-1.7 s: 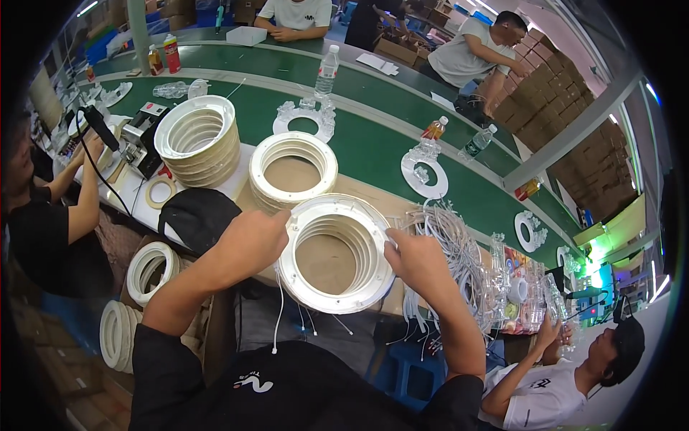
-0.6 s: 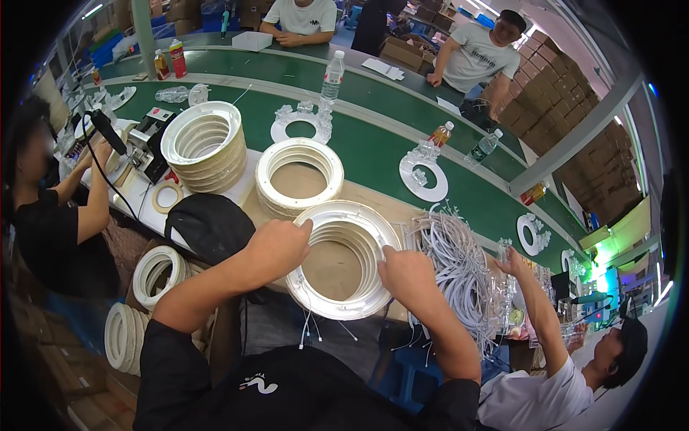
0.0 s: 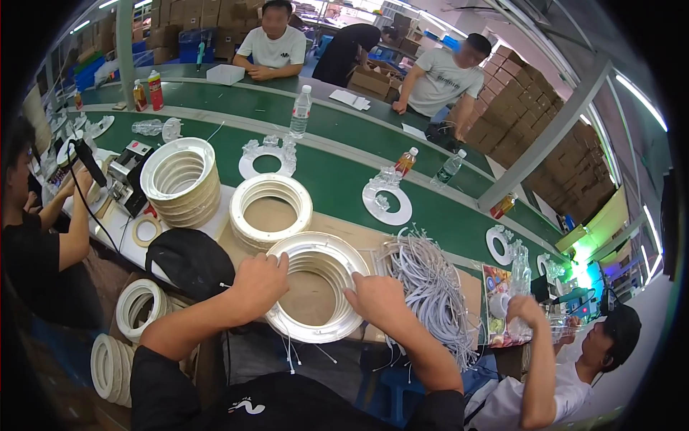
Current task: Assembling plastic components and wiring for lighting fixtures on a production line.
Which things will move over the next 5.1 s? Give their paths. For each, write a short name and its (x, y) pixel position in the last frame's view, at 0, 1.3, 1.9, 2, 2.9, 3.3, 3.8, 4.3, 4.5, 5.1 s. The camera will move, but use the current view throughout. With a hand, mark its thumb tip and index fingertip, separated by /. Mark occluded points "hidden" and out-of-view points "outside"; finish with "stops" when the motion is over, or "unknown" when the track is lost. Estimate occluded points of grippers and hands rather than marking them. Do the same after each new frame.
white plastic ring housing: (270, 208) (270, 208) (270, 208) (270, 208) (270, 208) (270, 208) (270, 208) (270, 208) (271, 206) (283, 160)
left hand: (284, 288)/(282, 256) (354, 365)/(396, 374) (351, 379)/(390, 394) (352, 375)/(369, 401) (336, 371)/(365, 391) (332, 368)/(368, 390) (287, 338)/(307, 341) (264, 236)/(267, 220) (266, 249)/(271, 226) (263, 197)/(267, 162)
right hand: (347, 291)/(360, 286) (418, 287)/(423, 281) (408, 294)/(405, 293) (408, 295)/(401, 293) (399, 303)/(389, 302) (399, 303)/(387, 303) (398, 303)/(388, 304) (415, 297)/(405, 298) (422, 298)/(412, 298) (433, 301)/(425, 302)

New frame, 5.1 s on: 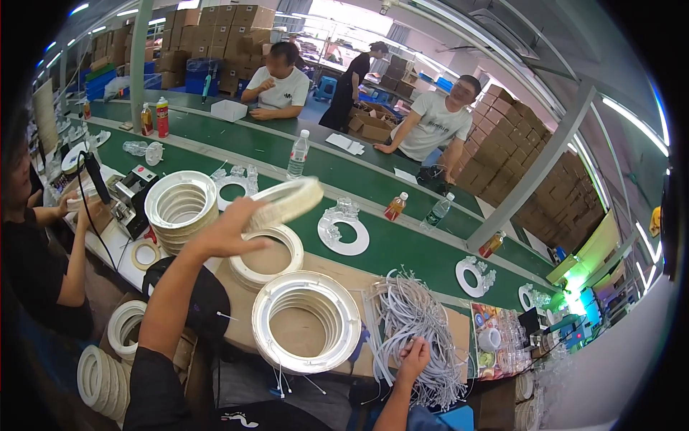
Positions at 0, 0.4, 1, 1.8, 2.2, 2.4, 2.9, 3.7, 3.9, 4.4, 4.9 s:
white plastic ring housing: (282, 204) (311, 248) (316, 278) (315, 306) (309, 317) stops
white wire with connectors: hidden hidden hidden hidden hidden hidden hidden (400, 339) (402, 339) (453, 309) (474, 270)
left hand: (263, 236)/(268, 204) (249, 219)/(249, 193) (273, 273)/(273, 231) (273, 292)/(282, 257) (263, 307)/(272, 270) (265, 308)/(274, 271) (236, 271)/(242, 249) (257, 278)/(267, 269) (252, 275)/(262, 265) (256, 275)/(266, 265) (293, 274)/(304, 263)
right hand: (421, 338)/(413, 340) (409, 322)/(403, 306) (374, 298)/(379, 270) (368, 305)/(368, 286) (355, 319)/(359, 299) (353, 323)/(361, 300) (434, 304)/(437, 300) (396, 336)/(406, 345) (403, 334)/(411, 345) (457, 309)/(459, 311) (490, 255)/(491, 255)

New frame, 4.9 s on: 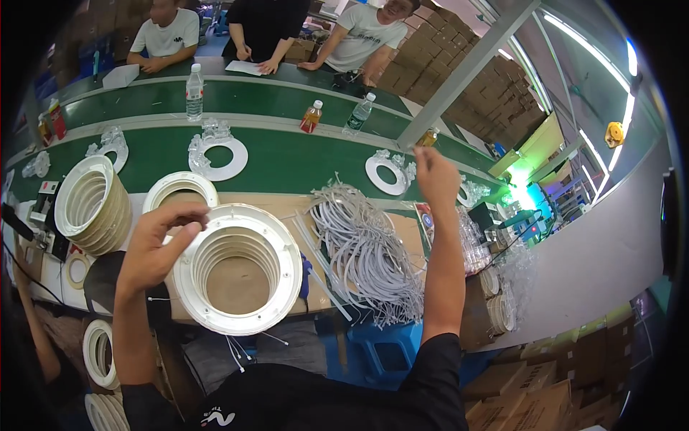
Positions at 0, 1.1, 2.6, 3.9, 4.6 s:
white wire with connectors: (411, 170) (225, 144) (220, 221) (223, 218) (227, 220)
left hand: (196, 231)/(206, 213) (252, 135)/(275, 141) (182, 263)/(180, 258) (200, 268)/(193, 258) (199, 299)/(211, 228)
right hand: (428, 152)/(428, 152) (288, 159)/(294, 94) (285, 244)/(289, 235) (277, 254)/(285, 242) (271, 303)/(261, 247)

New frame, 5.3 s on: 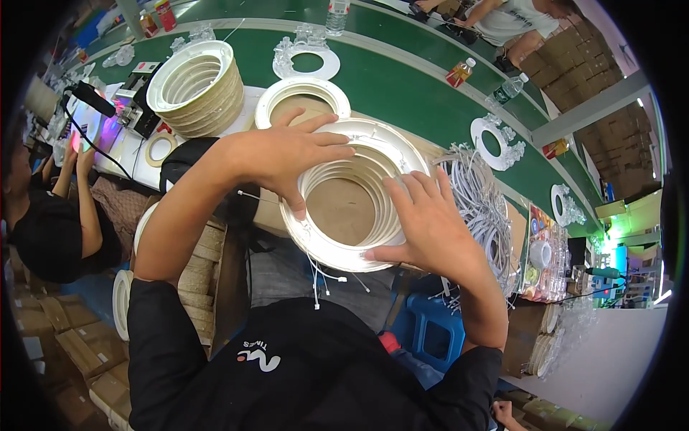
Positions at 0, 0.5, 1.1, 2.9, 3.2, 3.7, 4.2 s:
white plastic ring housing: (303, 108) (303, 108) (303, 108) (365, 172) (361, 191) stops
left hand: (292, 213)/(348, 149) (292, 214)/(347, 150) (291, 211)/(353, 150) (305, 163)/(299, 121) (305, 187)/(303, 146) (302, 180)/(293, 137) (296, 176)/(286, 130)
right hand: (374, 253)/(393, 181) (371, 254)/(389, 179) (378, 249)/(391, 177) (432, 207)/(434, 176) (418, 232)/(429, 188) (445, 191)/(426, 178) (446, 189)/(440, 169)

